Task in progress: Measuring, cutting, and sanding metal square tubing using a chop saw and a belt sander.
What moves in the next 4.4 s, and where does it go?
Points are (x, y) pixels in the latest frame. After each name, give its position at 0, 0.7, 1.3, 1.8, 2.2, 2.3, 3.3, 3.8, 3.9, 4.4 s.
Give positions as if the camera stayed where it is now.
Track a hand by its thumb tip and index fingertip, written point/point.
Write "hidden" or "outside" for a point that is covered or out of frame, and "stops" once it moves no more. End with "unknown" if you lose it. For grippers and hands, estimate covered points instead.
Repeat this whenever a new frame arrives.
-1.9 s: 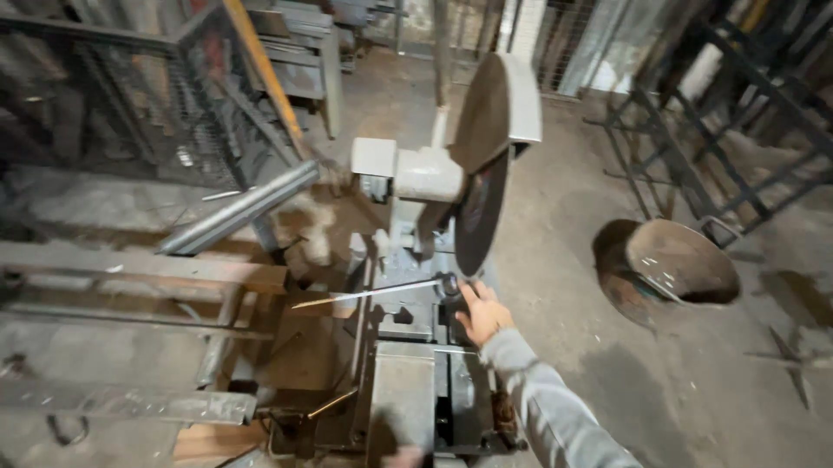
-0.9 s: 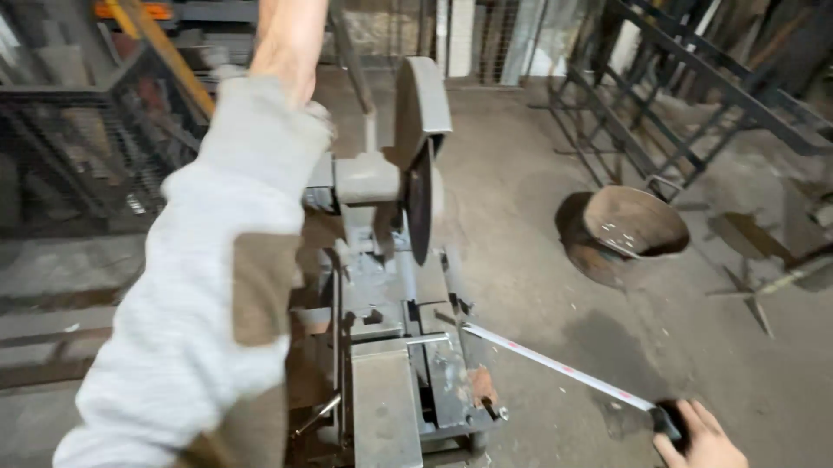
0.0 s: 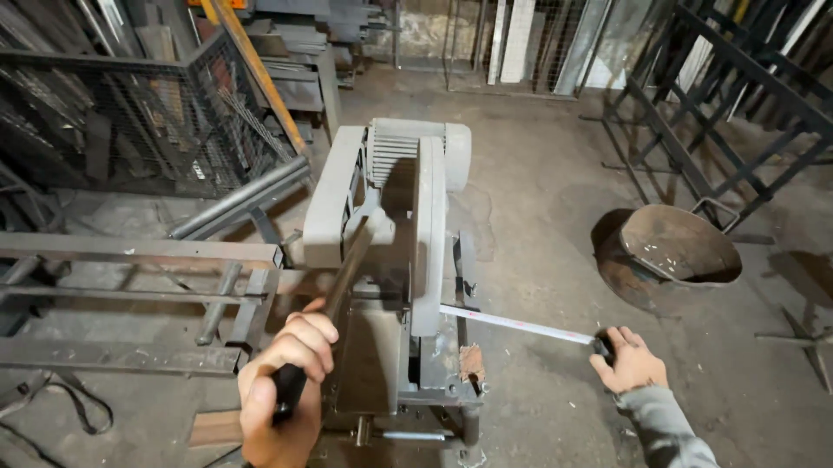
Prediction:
tape measure: (604, 347) (583, 326) (576, 322) (585, 326) (577, 320) (577, 319) (580, 316) (507, 333) (492, 328) (462, 323)
left hand: (263, 380)/(320, 379) (264, 397)/(314, 397) (258, 419)/(306, 419) (257, 426)/(307, 421) (256, 421)/(304, 419) (260, 419)/(306, 419) (262, 417)/(310, 421) (258, 425)/(306, 423) (259, 425)/(308, 424) (267, 423)/(311, 420)
right hand: (594, 359)/(605, 337) (574, 337)/(580, 320) (569, 333)/(574, 313) (578, 337)/(583, 317) (570, 332)/(576, 311) (570, 331)/(576, 310) (576, 327)/(582, 307) (492, 330)/(498, 325) (477, 326)/(483, 318) (452, 314)/(452, 310)

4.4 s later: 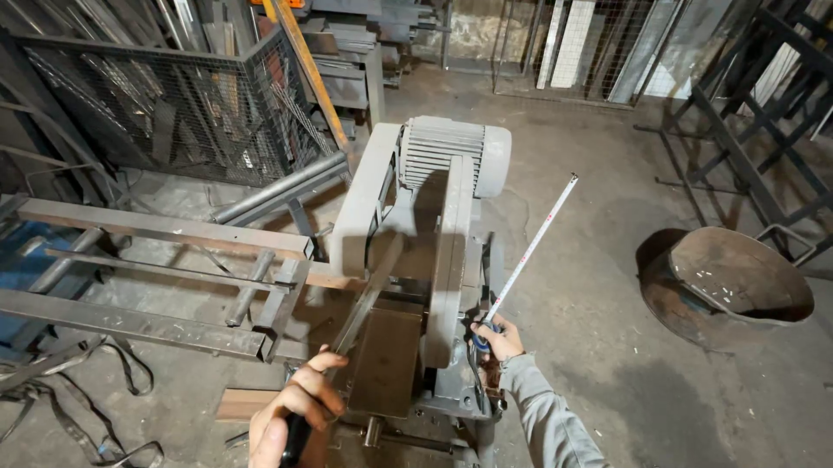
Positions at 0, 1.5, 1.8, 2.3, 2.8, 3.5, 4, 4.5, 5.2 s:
tape measure: (484, 335) (545, 353) (562, 399) (592, 442) outside (610, 385) (596, 368) (600, 356) (593, 340)
gray chop saw with lever handle: (420, 241) (409, 254) stops
steel vise screw handle: (414, 442) hidden (390, 434) (391, 432) (392, 430) (376, 432) (367, 433) (381, 428) (402, 421)
right hand: (475, 325)/(475, 321) (533, 341)/(534, 334) (546, 378)/(551, 372) (574, 432)/(578, 427) (583, 467)/(587, 465) (590, 383)/(610, 383) (582, 365)/(600, 365) (581, 352)/(599, 350) (576, 346)/(595, 344)

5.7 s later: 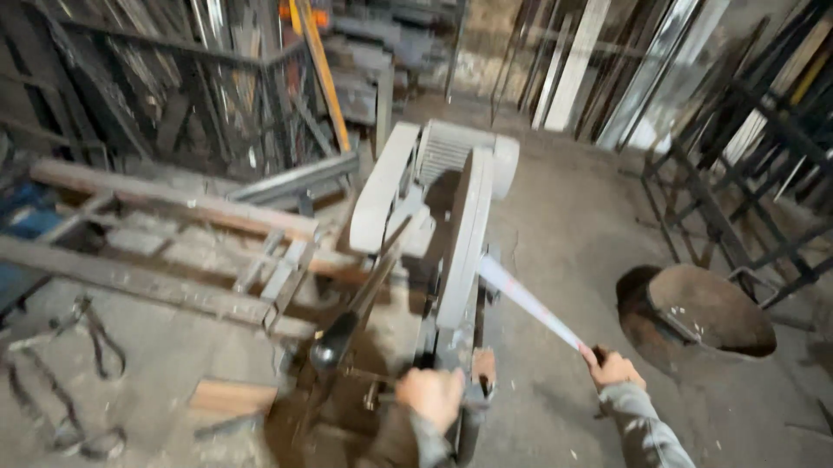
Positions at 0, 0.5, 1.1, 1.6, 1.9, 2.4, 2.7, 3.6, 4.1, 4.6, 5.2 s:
tape measure: (600, 359) (491, 335) (486, 338) (487, 334) (489, 337) (618, 377) (609, 362) (613, 356) (510, 324) (499, 311) (504, 309)
steel vise screw handle: (388, 396) (374, 403) (379, 393) (370, 379) (370, 377) (369, 375) (372, 380) stops
rusty steel bar: (338, 266) (338, 266) (348, 271) (347, 267) (349, 268) (359, 269) stops
left hand: (453, 390)/(447, 398) (366, 398)/(374, 392) (408, 392)/(425, 377) (383, 379)/(370, 393) (383, 378)/(371, 368) (383, 380)/(369, 369) (384, 382)/(372, 378) stops
right hand: (582, 353)/(595, 359) (506, 305)/(487, 320) (498, 307)/(476, 321) (499, 307)/(480, 316) (502, 309)/(481, 322) (601, 366)/(609, 372) (594, 359)/(609, 360) (597, 347)/(610, 353) (510, 309)/(514, 310) (494, 301)/(511, 304) (492, 302)/(505, 315)

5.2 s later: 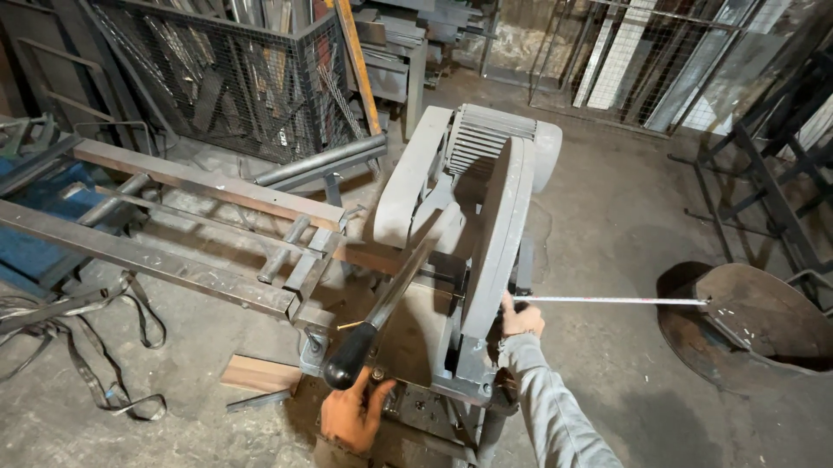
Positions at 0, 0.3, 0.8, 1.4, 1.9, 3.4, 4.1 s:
tape measure: (515, 300) (517, 301) (516, 299) (518, 302) (563, 351) (614, 350) (614, 338)
right hand: (503, 293)/(517, 306) (503, 293)/(516, 306) (503, 292)/(518, 306) (503, 293)/(519, 307) (556, 335)/(566, 331) (613, 358)/(615, 353) (610, 345)/(614, 344)

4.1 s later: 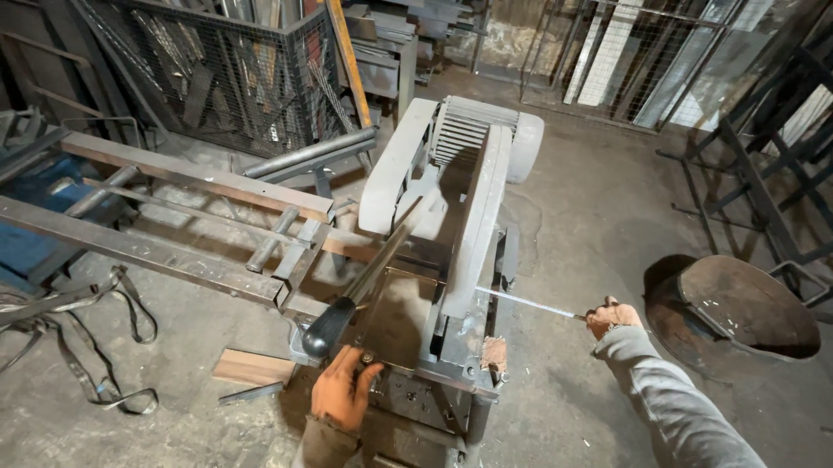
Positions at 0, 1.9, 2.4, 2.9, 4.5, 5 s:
tape measure: (597, 319) hidden hidden hidden outside outside
gray chop saw with lever handle: (448, 209) (448, 209) (448, 209) (448, 209) (426, 191) (432, 207)
steel vise screw handle: (366, 361) (402, 388) (384, 399) (304, 360) (406, 390) (406, 390)
left hand: (376, 363)/(365, 355) (464, 411)/(452, 405) (443, 455)/(439, 442) (307, 358)/(306, 350) (369, 243)/(408, 236) (363, 272)/(411, 243)

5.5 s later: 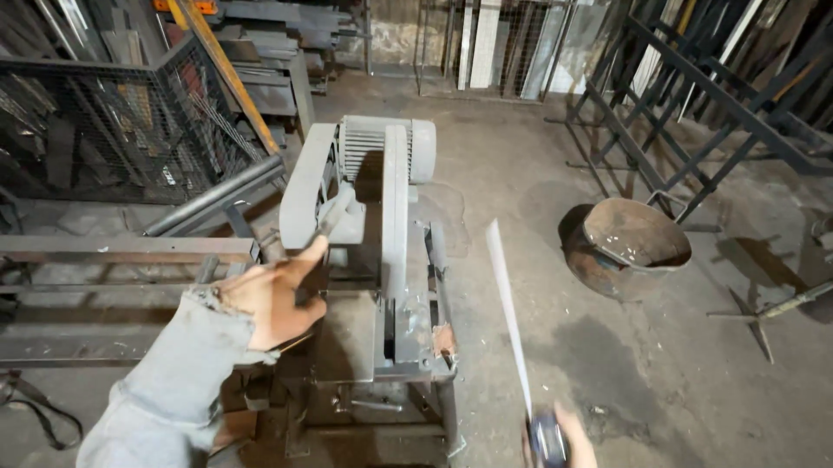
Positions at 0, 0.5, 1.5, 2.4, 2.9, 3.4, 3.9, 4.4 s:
tape measure: (547, 439) (517, 375) (430, 280) (425, 272) (423, 273) (423, 273) (423, 274) hidden
gray chop saw with lever handle: (363, 212) (370, 214) (379, 214) (382, 209) stops
left hand: (319, 309)/(318, 242) (326, 305)/(306, 246) (328, 315)/(300, 310) (336, 311)/(309, 310) (334, 314)/(308, 312) (337, 317)/(311, 314) (336, 329)/(309, 328) (336, 336)/(310, 330)
right hand: (555, 389)/(530, 401) (529, 357)/(509, 343) (425, 293)/(425, 279) (417, 283)/(418, 271) (416, 283)/(418, 274) (418, 282)/(419, 272) (417, 282)/(419, 273) (426, 277)/(427, 251)

